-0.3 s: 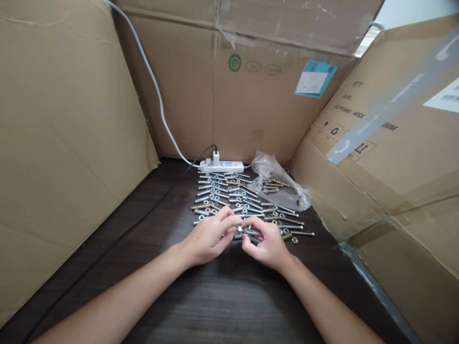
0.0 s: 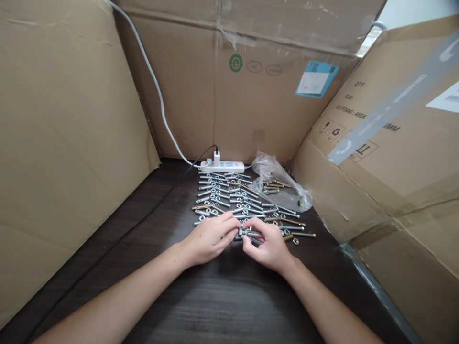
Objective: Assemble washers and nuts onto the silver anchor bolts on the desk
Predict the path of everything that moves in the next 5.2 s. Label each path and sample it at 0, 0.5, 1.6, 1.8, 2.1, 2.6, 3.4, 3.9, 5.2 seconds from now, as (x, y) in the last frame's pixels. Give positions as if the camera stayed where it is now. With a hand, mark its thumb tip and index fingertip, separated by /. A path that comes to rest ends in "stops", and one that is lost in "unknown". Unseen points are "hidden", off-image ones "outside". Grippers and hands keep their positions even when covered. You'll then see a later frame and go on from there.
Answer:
silver hex nut: (240, 231) hidden (239, 232) (239, 230) (239, 232) (237, 229) (233, 223) (234, 237) (229, 240)
left hand: (236, 230)/(240, 234) (234, 231)/(243, 230) (237, 230)/(235, 236) (235, 231)/(241, 229) (235, 232)/(237, 235) (234, 233)/(240, 234) (233, 230)/(232, 228) (238, 228)/(238, 236) (236, 226)/(236, 236)
right hand: (246, 239)/(243, 233) (246, 238)/(242, 231) (246, 238)/(244, 233) (245, 239)/(243, 234) (246, 239)/(243, 234) (245, 239)/(242, 233) (246, 238)/(244, 231) (244, 234)/(238, 222) (240, 235)/(238, 231)

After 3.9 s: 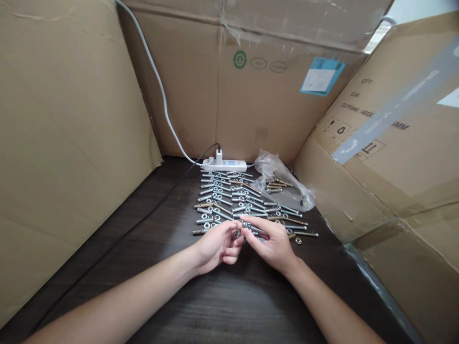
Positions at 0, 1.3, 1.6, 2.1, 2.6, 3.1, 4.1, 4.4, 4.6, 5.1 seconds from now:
silver anchor bolt: (256, 230) (255, 232) (256, 231) (254, 230) (253, 231) (252, 232) (216, 246) (219, 243) (217, 243) hidden
silver flat washer: (244, 226) hidden (234, 238) hidden hidden hidden hidden hidden hidden hidden
silver bolt sleeve: (255, 230) (253, 232) (254, 231) (249, 228) (245, 228) (240, 227) (201, 248) (202, 243) (202, 240) hidden
left hand: (240, 227)/(240, 235) (238, 225)/(239, 235) (238, 225)/(241, 236) (242, 221)/(244, 239) (246, 225)/(240, 239) (243, 224)/(237, 231) (198, 250)/(197, 252) (198, 246)/(198, 246) (199, 244)/(198, 243) (212, 270)/(216, 274)
right hand: (246, 233)/(240, 220) (243, 234)/(240, 229) (251, 233)/(250, 236) (252, 231)/(248, 235) (246, 233)/(241, 234) (249, 233)/(247, 228) (231, 253)/(218, 249) (231, 251)/(224, 256) stops

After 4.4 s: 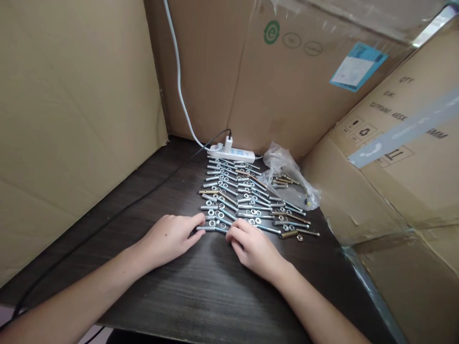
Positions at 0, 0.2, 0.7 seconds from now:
left hand: (202, 231)/(201, 231) (203, 229)/(201, 228) (214, 256)/(217, 259)

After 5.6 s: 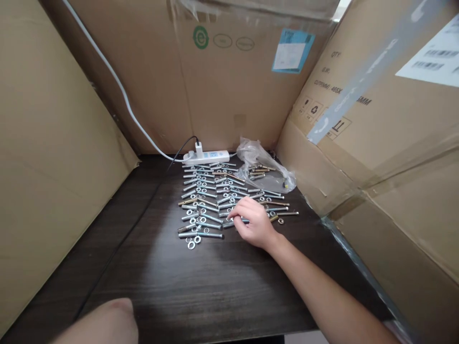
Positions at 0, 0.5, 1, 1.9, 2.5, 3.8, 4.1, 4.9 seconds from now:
brass anchor bolt: hidden hidden hidden hidden (264, 168) (227, 208) (224, 215) (225, 214)
right hand: (237, 216)/(231, 222) (235, 214)/(228, 220) (239, 213)/(232, 220) (264, 170)/(258, 166) (265, 171)/(267, 169) (225, 212)/(223, 208) (221, 221)/(218, 212) (220, 221)/(220, 213)

